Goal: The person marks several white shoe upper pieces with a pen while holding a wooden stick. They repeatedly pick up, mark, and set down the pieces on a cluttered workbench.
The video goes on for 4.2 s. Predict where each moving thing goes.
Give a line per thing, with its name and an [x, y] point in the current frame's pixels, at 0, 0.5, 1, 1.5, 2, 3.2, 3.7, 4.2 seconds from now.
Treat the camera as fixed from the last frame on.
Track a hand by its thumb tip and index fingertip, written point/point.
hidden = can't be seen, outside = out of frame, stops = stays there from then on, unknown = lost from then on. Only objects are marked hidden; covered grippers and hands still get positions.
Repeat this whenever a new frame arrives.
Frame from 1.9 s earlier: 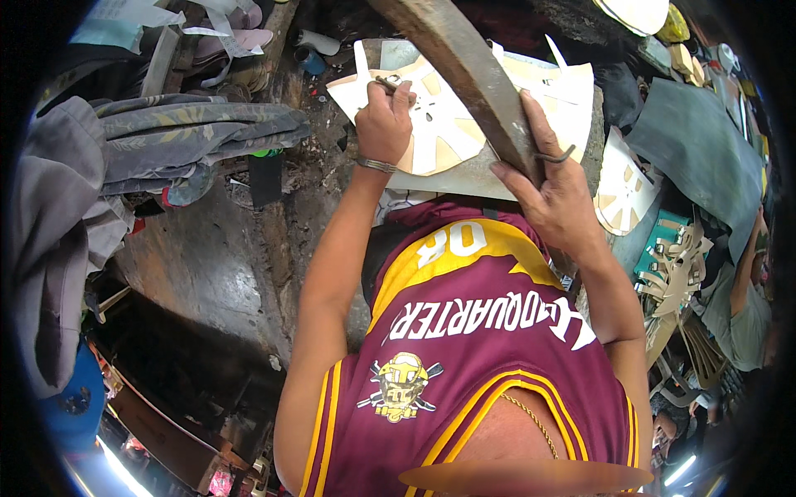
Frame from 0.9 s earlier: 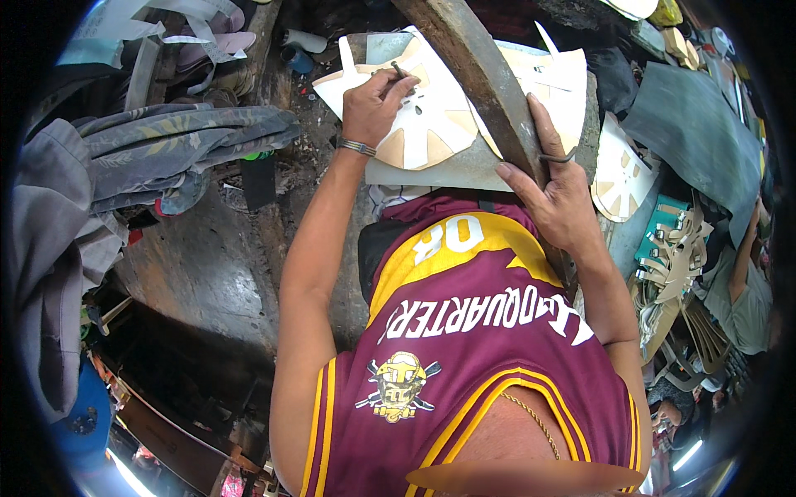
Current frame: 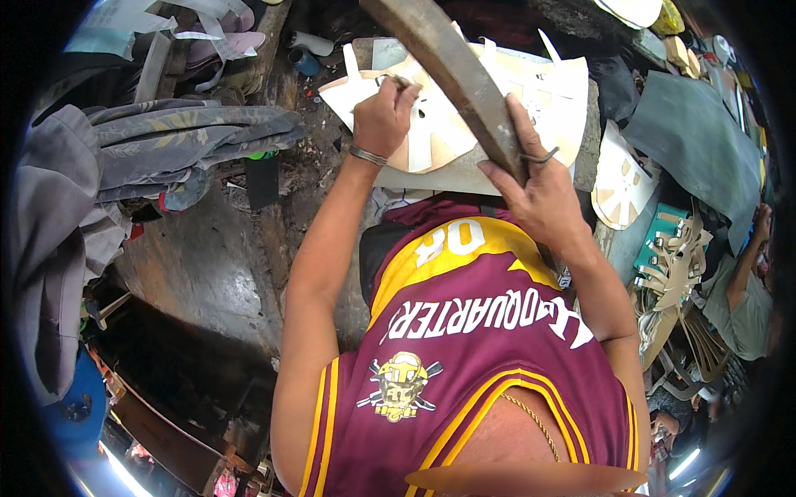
long wooden stick with hook: [485, 106] [517, 118] [510, 117] [528, 105] [487, 108] [497, 116] [482, 115] [460, 126]
thin pen-like metal punch: [400, 82] [406, 85] [410, 86] [418, 91] [402, 88] [397, 90] [405, 94] [395, 110]
left hand: [416, 86]/[407, 85] [418, 93]/[417, 90] [421, 94]/[419, 91] [427, 100]/[422, 94] [414, 93]/[411, 96] [408, 101]/[407, 90] [412, 106]/[409, 95] [413, 107]/[409, 97]
right hand: [491, 169]/[507, 98] [509, 179]/[541, 106] [508, 178]/[534, 108] [515, 170]/[557, 84] [495, 171]/[511, 100] [498, 180]/[519, 105] [488, 181]/[505, 103] [481, 174]/[485, 102]

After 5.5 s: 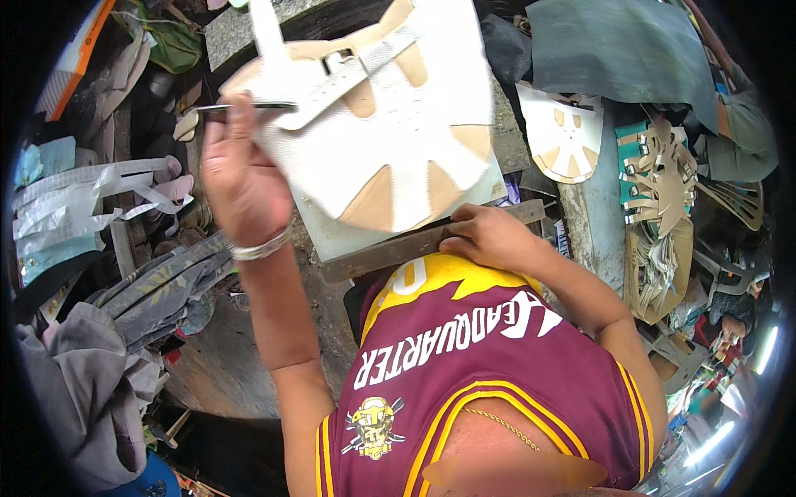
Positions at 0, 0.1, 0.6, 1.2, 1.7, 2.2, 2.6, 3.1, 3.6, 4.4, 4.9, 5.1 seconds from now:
thin pen-like metal punch: [246, 107] [305, 115] [344, 139] [391, 32] outside outside outside outside [332, 63] [332, 174] [346, 153] [399, 155]
white and tan shoe upper: [379, 118] [425, 114] [408, 126] outside outside outside outside outside hidden hidden hidden hidden
white and tan shoe upper: hidden hidden [444, 91] outside outside hidden hidden hidden hidden hidden hidden hidden
white and tan shoe upper: [563, 134] [563, 134] [563, 134] [563, 134] [563, 134] [563, 134] [564, 133] [564, 120] [575, 114] [402, 143] [474, 107] [507, 74]
white and tan shoe upper: hidden hidden hidden hidden hidden hidden hidden hidden [566, 134] [399, 156] [392, 150] [408, 145]
left hand: [242, 114]/[247, 101] [300, 112]/[304, 108] [345, 131]/[348, 131] outside outside outside outside outside [337, 63]/[343, 58] [334, 167]/[334, 160] [355, 152]/[353, 150] [409, 164]/[403, 159]
right hand: [445, 253]/[454, 240] [470, 256]/[472, 245] [460, 123]/[471, 84] outside outside outside [543, 163]/[564, 123] [578, 154]/[578, 137] [622, 165]/[617, 128] [436, 141]/[455, 100] [498, 98]/[505, 88] [545, 80]/[545, 72]

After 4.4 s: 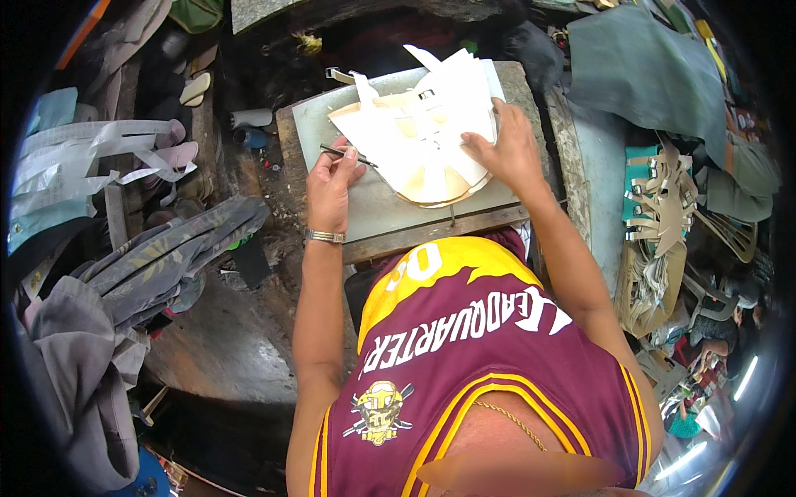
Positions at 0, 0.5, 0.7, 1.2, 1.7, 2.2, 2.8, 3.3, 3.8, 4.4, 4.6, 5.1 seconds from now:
long wooden stick with hook: [445, 229] [445, 229] [445, 229] [445, 229] [446, 227] [478, 198] [611, 144] [590, 145] [564, 140] [542, 149] [544, 145] [527, 147]
thin pen-like metal punch: [348, 157] [367, 137] [422, 145] [334, 180] [329, 123] [326, 105] [434, 89] [448, 98] [450, 97] [457, 105] stops
white and tan shoe upper: [425, 134] [500, 108] [535, 81] [466, 127] stops
white and tan shoe upper: [423, 147] [416, 140] [434, 137] [355, 165] stops
left hand: [353, 149]/[352, 142] [378, 137]/[374, 135] [433, 156]/[426, 150] [344, 185]/[333, 180] [330, 119]/[335, 116] [331, 100]/[335, 103] [451, 97]/[441, 96] [463, 108]/[450, 107] [465, 107]/[451, 106] [469, 115]/[455, 108] stops
right hand: [461, 137]/[486, 99] [526, 104]/[533, 94] [573, 93]/[572, 85] [512, 122]/[527, 104] [485, 234]/[467, 215] [538, 228]/[535, 193] [565, 188]/[576, 138] [573, 190]/[556, 153] [546, 192]/[559, 136] [529, 198]/[561, 133] [536, 198]/[569, 133] [527, 194]/[545, 135]

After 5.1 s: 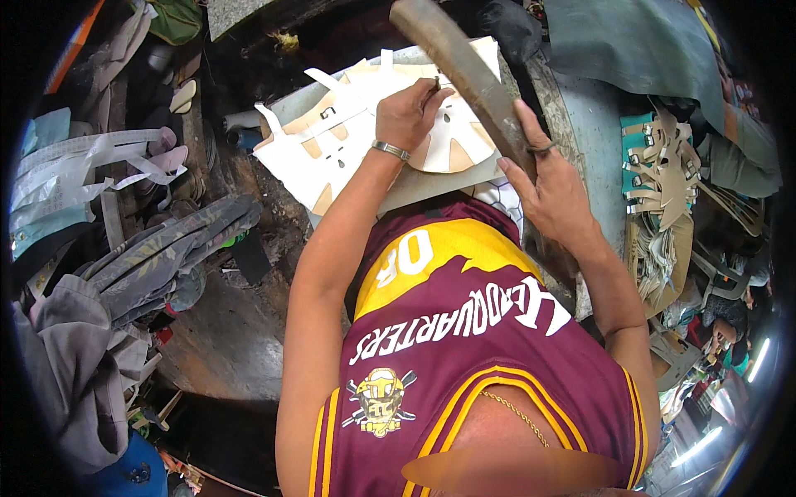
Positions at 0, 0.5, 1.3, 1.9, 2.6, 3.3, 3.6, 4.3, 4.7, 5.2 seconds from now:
long wooden stick with hook: [500, 114] [519, 112] [527, 105] [526, 110] [524, 114] [493, 120] [518, 111] [524, 114] [518, 114] [506, 129]
thin pen-like metal punch: [437, 84] [417, 82] [429, 90] [417, 76] [438, 78] [439, 93] [412, 69] [437, 87] [441, 90] [451, 98]
left hand: [445, 92]/[431, 90] [434, 86]/[422, 93] [444, 97]/[428, 94] [432, 86]/[423, 90] [446, 88]/[438, 86] [450, 98]/[444, 90] [427, 75]/[420, 79] [443, 96]/[442, 93] [448, 100]/[444, 96] [455, 106]/[448, 100]
right hand: [508, 165]/[520, 102] [512, 162]/[541, 95] [513, 161]/[544, 87] [516, 161]/[544, 95] [515, 162]/[543, 99] [508, 164]/[539, 96] [507, 161]/[539, 96] [509, 163]/[545, 97] [505, 164]/[542, 95] [513, 173]/[525, 110]

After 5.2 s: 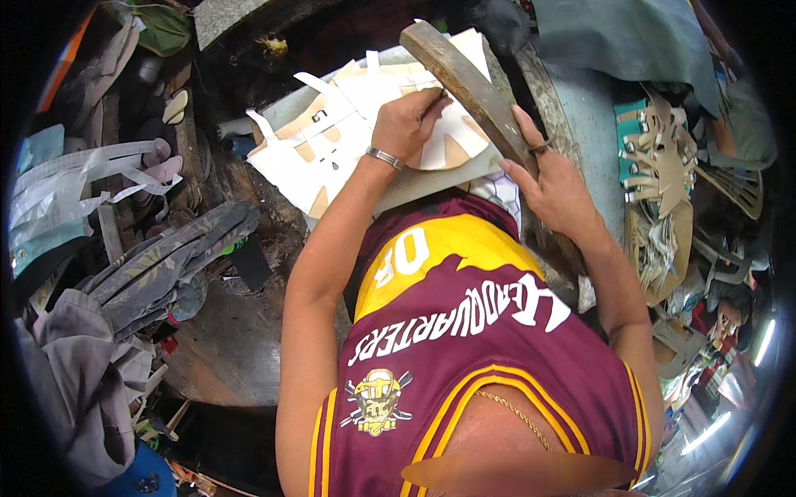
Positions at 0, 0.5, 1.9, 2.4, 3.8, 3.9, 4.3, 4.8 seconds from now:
long wooden stick with hook: [498, 122] [519, 105] [504, 102] [481, 116] [378, 130] [377, 129] [370, 135] [387, 95]
thin pen-like metal punch: [442, 94] [400, 75] [426, 93] [429, 97] [304, 136] [304, 135] [313, 136] [313, 137]
left hand: [447, 102]/[439, 97] [411, 85]/[406, 81] [430, 107]/[428, 94] [426, 105]/[421, 99] [319, 137]/[312, 139] [320, 136]/[312, 138] [325, 140]/[314, 138] [326, 142]/[317, 137]
right hand: [507, 167]/[516, 102] [511, 153]/[538, 87] [504, 155]/[529, 80] [488, 167]/[500, 95] [404, 191]/[386, 106] [406, 191]/[387, 108] [406, 187]/[378, 112] [400, 182]/[375, 90]

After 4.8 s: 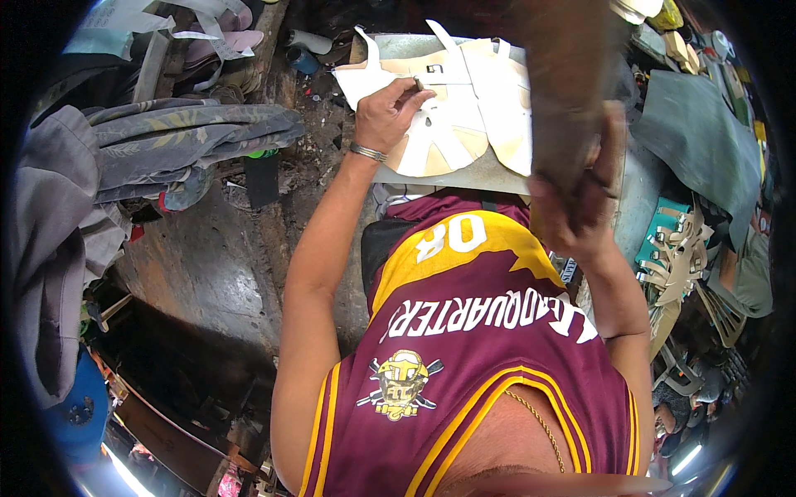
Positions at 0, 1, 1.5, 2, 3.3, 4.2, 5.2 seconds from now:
long wooden stick with hook: [567, 99] [495, 111] [481, 113] [505, 98] [516, 110] [575, 104] [517, 118]
thin pen-like metal punch: [417, 84] [399, 84] [403, 86] [410, 92] [413, 80] [424, 90] [416, 93]
right hand: [526, 172]/[565, 89] [498, 176]/[516, 100] [490, 180]/[504, 104] [501, 168]/[532, 78] [514, 171]/[541, 101] [516, 179]/[575, 99] [509, 184]/[539, 110]

